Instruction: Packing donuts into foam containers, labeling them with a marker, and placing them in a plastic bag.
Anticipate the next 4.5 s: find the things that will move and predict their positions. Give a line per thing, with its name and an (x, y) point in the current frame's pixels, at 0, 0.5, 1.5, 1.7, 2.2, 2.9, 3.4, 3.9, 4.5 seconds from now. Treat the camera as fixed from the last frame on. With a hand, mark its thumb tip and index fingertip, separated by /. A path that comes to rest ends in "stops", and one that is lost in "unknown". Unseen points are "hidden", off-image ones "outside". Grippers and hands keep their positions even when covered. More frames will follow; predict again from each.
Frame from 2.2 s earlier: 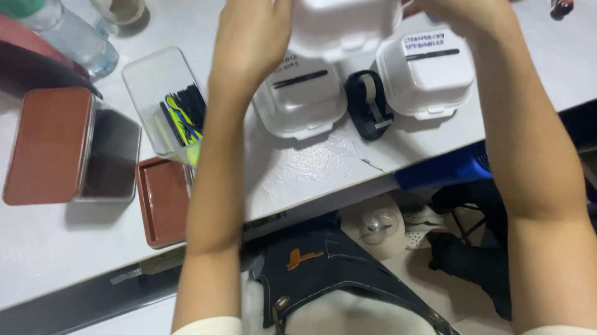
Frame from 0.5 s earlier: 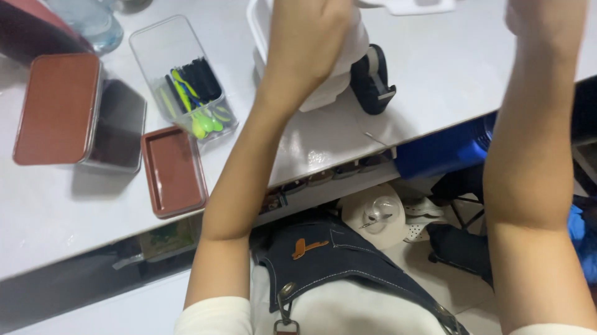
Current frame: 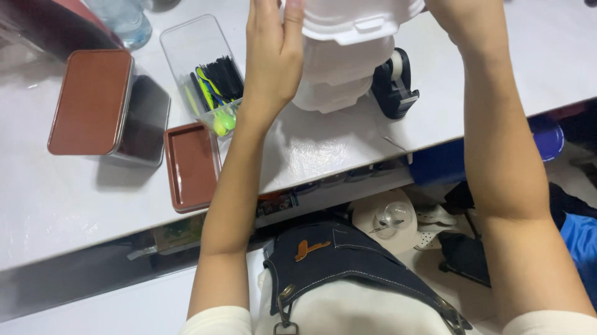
white foam container labeled strawberry sprinkles: (359, 11) (342, 7) (342, 7) (342, 7) outside outside stops
white foam clamshell container: (343, 56) (343, 56) (343, 56) (343, 56) (330, 50) (327, 39) stops
brown rectangular lid: (192, 166) (192, 166) (192, 166) (192, 166) (192, 166) (195, 155) (213, 119) (211, 45) (228, 62)
clear plastic box of small forks: (203, 74) (203, 74) (203, 74) (203, 74) (203, 74) (203, 74) (203, 74) (208, 70) (218, 79)
left hand: outside (326, 42)/(296, 6) (320, 100)/(321, 85) (265, 73)/(252, 42) (271, 18)/(270, 5) (227, 179)/(197, 155) (210, 172)/(174, 167) (170, 59)/(158, 36) (173, 27)/(182, 21)

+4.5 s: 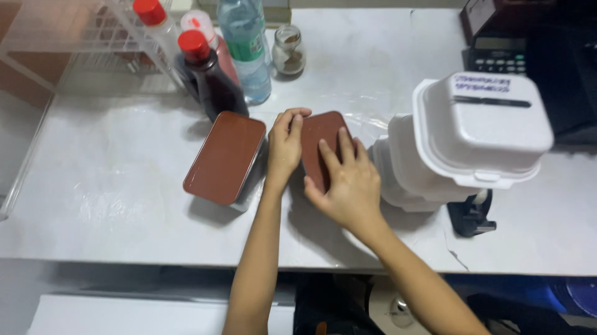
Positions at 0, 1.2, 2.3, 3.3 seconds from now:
brown rectangular lid: (326, 147) (312, 127) (324, 120) (320, 9)
clear plastic box of small forks: (322, 167) (309, 149) (320, 149) (319, 33)
left hand: (299, 117)/(306, 112) (296, 110)/(300, 99) (285, 106)/(291, 99) (325, 130)/(317, 119)
right hand: (309, 184)/(323, 143) (301, 164)/(308, 119) (313, 166)/(343, 132) (320, 40)/outside

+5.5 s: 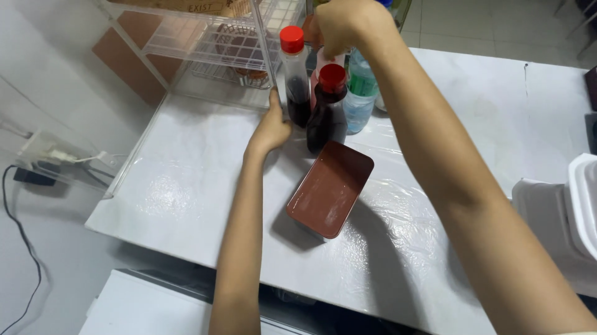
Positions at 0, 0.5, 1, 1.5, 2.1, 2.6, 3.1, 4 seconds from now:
dark syrup bottle with red cap: (327, 114) (327, 114) (327, 114) (306, 113) (320, 100) stops
clear acrylic display case door: (93, 107) (93, 107) (93, 107) (93, 107) (22, 126) (132, 95) (200, 66) (228, 104)
left hand: (294, 124)/(273, 81) (301, 102)/(282, 88) (288, 109)/(275, 90) (196, 165)/(195, 149) (75, 177)/(14, 194) (194, 150)/(143, 143) (277, 117)/(256, 85) (310, 188)/(301, 155)

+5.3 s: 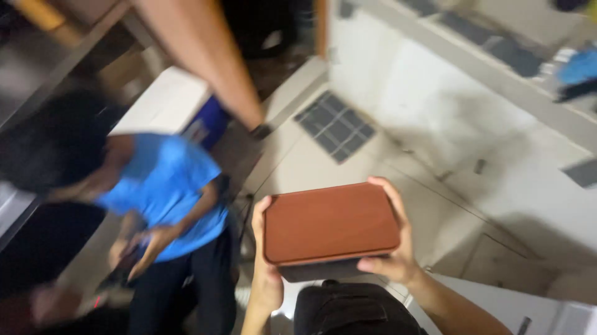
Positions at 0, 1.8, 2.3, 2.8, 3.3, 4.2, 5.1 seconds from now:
left hand: (267, 273)/(260, 200) outside unknown

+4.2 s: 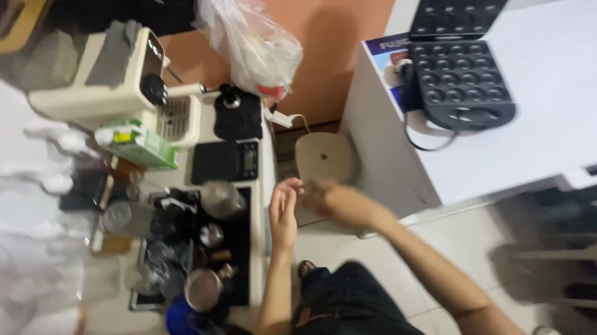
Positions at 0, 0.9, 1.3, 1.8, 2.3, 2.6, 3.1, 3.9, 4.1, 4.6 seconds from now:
translucent plastic bag with yellow smiley: hidden (268, 40) outside (296, 15) (419, 114) (552, 161) outside outside outside outside
left hand: (295, 193)/(301, 186) (269, 41)/(259, 31) (280, 50)/(267, 39) (270, 44)/(267, 42) (341, 98)/(383, 101) (506, 191)/(523, 170) outside outside outside outside
right hand: (320, 215)/(311, 208) (269, 35)/(273, 36) outside outside (474, 100)/(460, 92) outside outside outside outside outside

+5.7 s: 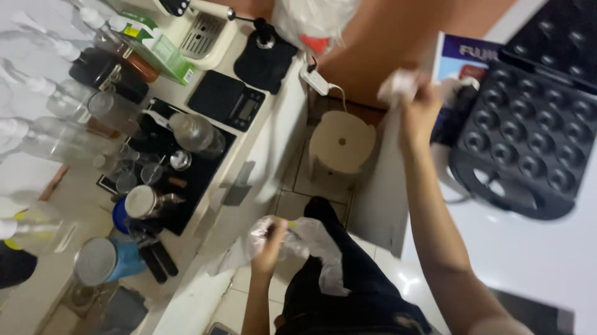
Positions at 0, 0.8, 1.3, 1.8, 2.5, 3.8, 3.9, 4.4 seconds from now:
translucent plastic bag with yellow smiley: (285, 244) (267, 63) (344, 155) outside outside outside outside outside
left hand: (281, 223)/(281, 230) (292, 54)/(291, 51) (382, 195)/(387, 189) outside outside outside outside outside
right hand: (398, 86)/(404, 83) (322, 16)/(322, 2) (363, 223)/(403, 192) outside outside outside outside outside

